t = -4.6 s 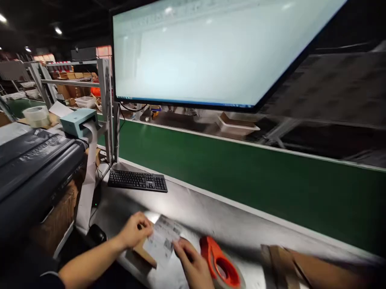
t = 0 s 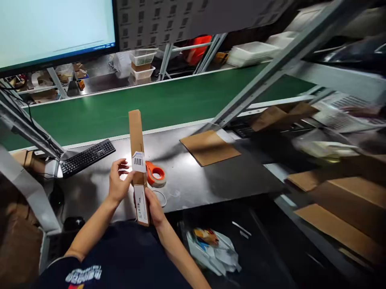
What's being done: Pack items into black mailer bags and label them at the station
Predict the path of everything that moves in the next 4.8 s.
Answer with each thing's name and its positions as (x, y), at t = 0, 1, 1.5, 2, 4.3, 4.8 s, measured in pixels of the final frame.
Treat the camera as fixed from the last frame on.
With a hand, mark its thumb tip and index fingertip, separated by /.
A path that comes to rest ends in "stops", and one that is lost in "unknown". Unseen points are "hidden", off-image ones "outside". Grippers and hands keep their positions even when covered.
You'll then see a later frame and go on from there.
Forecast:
long narrow cardboard box with barcode label: (139, 168) (113, 160) (109, 153) (111, 170) (100, 175) (110, 178)
left hand: (132, 168)/(125, 159) (104, 158)/(105, 162) (110, 157)/(105, 157) (90, 174)/(91, 176) (101, 177)/(103, 178) unknown
right hand: (144, 186)/(134, 185) (121, 184)/(123, 177) (124, 178)/(131, 169) (130, 176)/(134, 173) (105, 176)/(110, 175) unknown

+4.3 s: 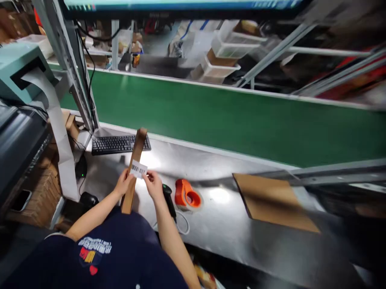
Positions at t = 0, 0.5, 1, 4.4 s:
long narrow cardboard box with barcode label: (134, 171) (142, 176) (149, 181) (150, 178)

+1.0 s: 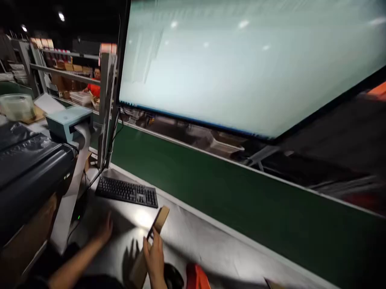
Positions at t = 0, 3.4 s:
left hand: (112, 214)/(115, 211) (95, 223)/(98, 212)
right hand: (147, 234)/(149, 227) (102, 228)/(104, 220)

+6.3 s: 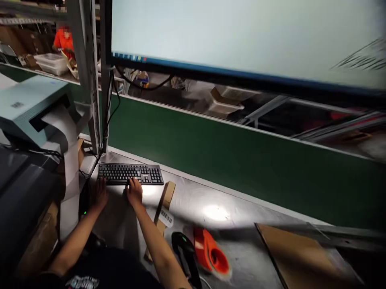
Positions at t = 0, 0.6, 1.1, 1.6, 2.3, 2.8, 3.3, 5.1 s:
long narrow cardboard box with barcode label: (160, 221) (160, 221) (160, 221) (160, 221) (160, 221) (160, 223) (157, 208) (131, 205)
black keyboard: (131, 174) (131, 174) (131, 174) (131, 174) (131, 174) (131, 174) (131, 174) (132, 190)
right hand: (130, 189)/(129, 182) (110, 186)/(107, 178) (106, 180)/(103, 178) (127, 187)/(123, 182) (128, 182)/(126, 176) (154, 213)/(173, 212) (150, 233)/(180, 230) (153, 208)/(154, 201)

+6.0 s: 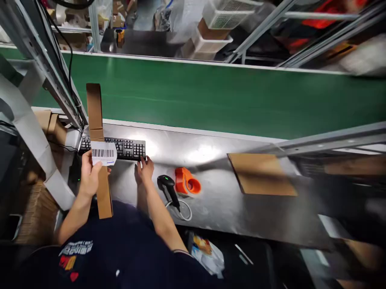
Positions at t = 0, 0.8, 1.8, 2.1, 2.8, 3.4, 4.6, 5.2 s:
long narrow cardboard box with barcode label: (100, 151) (108, 144) (106, 144) (106, 144) (107, 144) (105, 143) stops
left hand: (101, 159)/(95, 153) (109, 155)/(103, 149) (111, 158)/(102, 151) stops
right hand: (139, 162)/(140, 156) (133, 153)/(135, 149) (138, 153)/(141, 149) (137, 154)/(140, 149) (139, 159)/(143, 153) (133, 154)/(136, 149) (138, 156)/(141, 152) (139, 155)/(145, 149)

